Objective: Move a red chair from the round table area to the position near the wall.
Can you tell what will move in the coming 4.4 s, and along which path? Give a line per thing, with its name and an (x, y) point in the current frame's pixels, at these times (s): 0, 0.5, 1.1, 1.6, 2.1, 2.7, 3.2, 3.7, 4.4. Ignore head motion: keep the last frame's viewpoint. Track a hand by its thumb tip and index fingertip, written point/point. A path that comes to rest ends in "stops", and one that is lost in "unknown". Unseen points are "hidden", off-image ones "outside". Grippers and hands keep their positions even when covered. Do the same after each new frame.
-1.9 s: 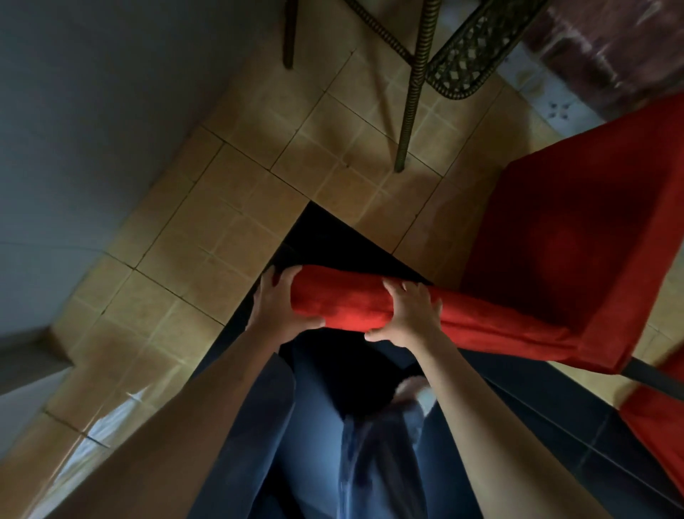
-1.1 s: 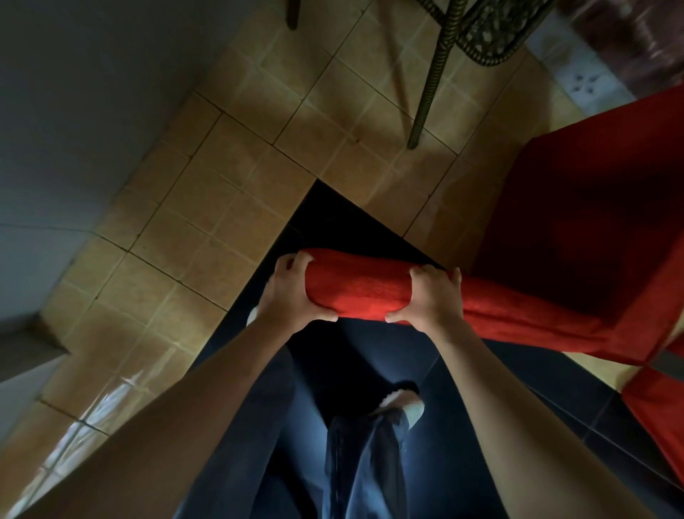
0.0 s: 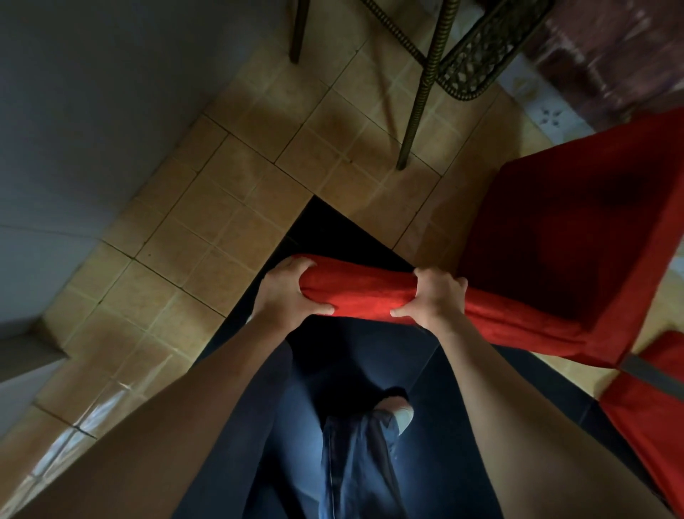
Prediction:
red fabric-covered chair: (508, 284) (514, 282) (534, 268) (552, 266) (572, 289) (588, 295) (620, 307) (676, 333) outside
left hand: (335, 311)/(315, 262) (341, 326)/(314, 255) (384, 312)/(402, 281) (655, 506)/outside outside unknown
right hand: (388, 309)/(413, 282) (415, 319)/(449, 281) (537, 381)/(569, 327) outside outside outside outside outside unknown

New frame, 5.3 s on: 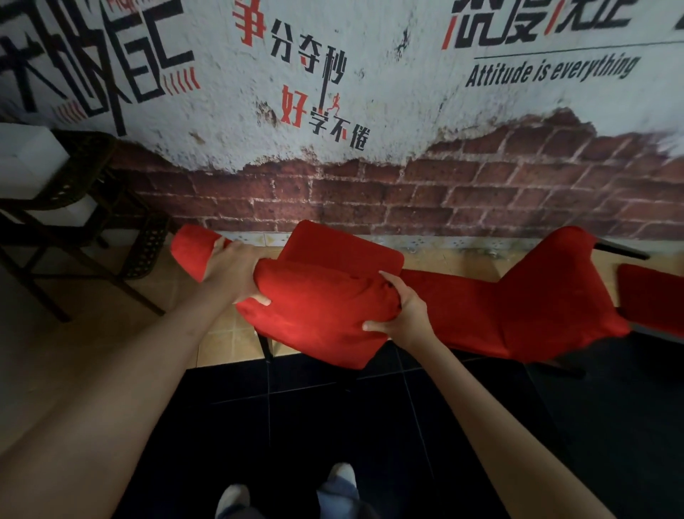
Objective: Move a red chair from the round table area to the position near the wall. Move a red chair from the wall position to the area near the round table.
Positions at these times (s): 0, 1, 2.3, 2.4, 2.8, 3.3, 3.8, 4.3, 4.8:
red fabric-covered chair: (318, 300) (304, 297) (289, 307) stops
left hand: (271, 307)/(274, 257) (285, 311)/(290, 249) (506, 306)/(493, 274) (503, 296)/(489, 267) (504, 280)/(484, 260) (507, 296)/(485, 282) (472, 318)/(457, 304) (449, 339)/(435, 326) (446, 345)/(426, 336)
right hand: (359, 329)/(378, 272) (364, 337)/(416, 281) (567, 355)/(596, 332) (569, 346)/(596, 326) (571, 320)/(592, 305) (559, 322)/(568, 307) (495, 338)/(505, 325) (472, 344)/(490, 340) (475, 341)/(496, 344)

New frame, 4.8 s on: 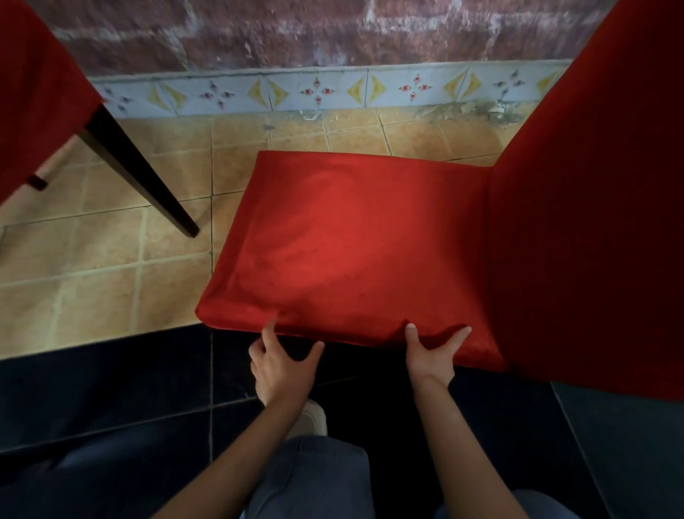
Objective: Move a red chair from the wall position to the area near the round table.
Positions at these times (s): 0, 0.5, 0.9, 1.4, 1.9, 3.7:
red fabric-covered chair: (486, 251) (488, 256) (486, 255) (487, 254) (488, 259) (563, 271)
left hand: (322, 342)/(272, 316) (339, 307)/(269, 302) (339, 306)/(261, 319) (335, 302)/(266, 306) (335, 309)/(269, 306) (252, 357)/(110, 338)
right hand: (411, 325)/(471, 331) (407, 315)/(482, 334) (408, 313)/(485, 358) (410, 316)/(487, 359) (416, 323)/(483, 353) (424, 400)/(599, 482)

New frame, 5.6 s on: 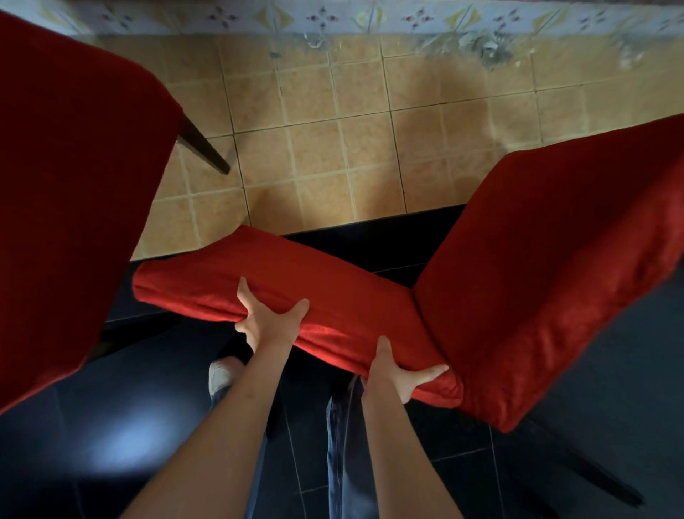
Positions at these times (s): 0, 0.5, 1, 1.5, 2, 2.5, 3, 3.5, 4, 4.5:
red fabric-covered chair: (438, 326) (449, 294) (457, 280) (440, 285) (400, 276) (394, 269) (397, 275) (416, 284) (535, 303) outside
left hand: (309, 297)/(244, 277) (322, 259)/(259, 243) (326, 243)/(261, 234) (314, 246)/(266, 230) (238, 267)/(228, 224) (222, 276)/(220, 219) (211, 280)/(205, 221) (208, 275)/(168, 201) (226, 303)/(185, 163) (363, 396)/(361, 312)

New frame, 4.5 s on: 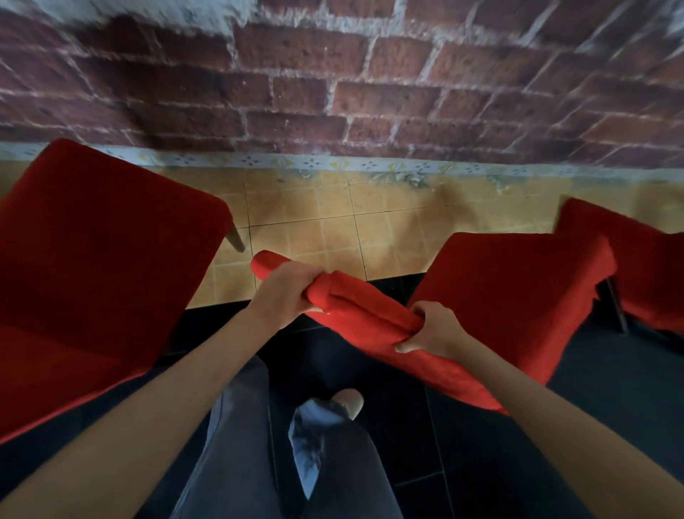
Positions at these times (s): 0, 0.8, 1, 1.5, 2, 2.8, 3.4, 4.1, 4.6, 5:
red fabric-covered chair: (449, 326) (519, 367) (548, 390) (592, 432) outside outside outside outside outside outside
left hand: (327, 305)/(326, 283) (455, 389)/(437, 338) (494, 412)/(467, 349) (501, 429)/(477, 369) outside/(599, 436) outside/(636, 475) outside outside outside outside
right hand: (393, 350)/(406, 323) (452, 399)/(468, 362) (482, 418)/(497, 381) (604, 498)/(601, 435) outside outside outside outside outside outside

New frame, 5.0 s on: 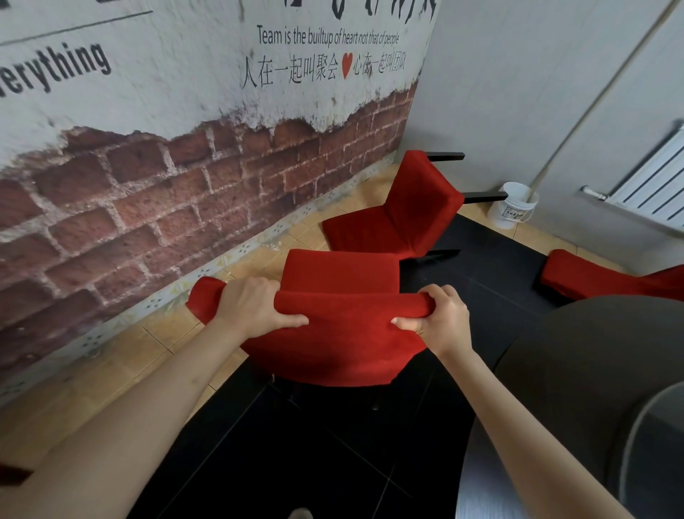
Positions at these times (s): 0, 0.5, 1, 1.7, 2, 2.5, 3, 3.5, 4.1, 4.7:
red fabric-covered chair: (331, 316) (354, 331) (355, 335) (337, 312) (334, 315) (307, 347) (313, 347) (328, 318) (326, 313) (311, 311)
left hand: (311, 320)/(274, 302) (345, 334)/(308, 312) (338, 335)/(305, 307) (312, 313)/(290, 286) (309, 318)/(282, 292) (277, 357)/(244, 329) (282, 353)/(252, 325) (301, 318)/(276, 294) (299, 318)/(270, 292) (272, 314)/(252, 282)
right hand: (388, 320)/(415, 296) (416, 355)/(453, 333) (409, 355)/(451, 345) (376, 337)/(421, 346) (375, 343)/(420, 348) (350, 395)/(399, 394) (354, 385)/(403, 383) (364, 352)/(409, 353) (345, 343)/(385, 331) (316, 347)/(363, 336)

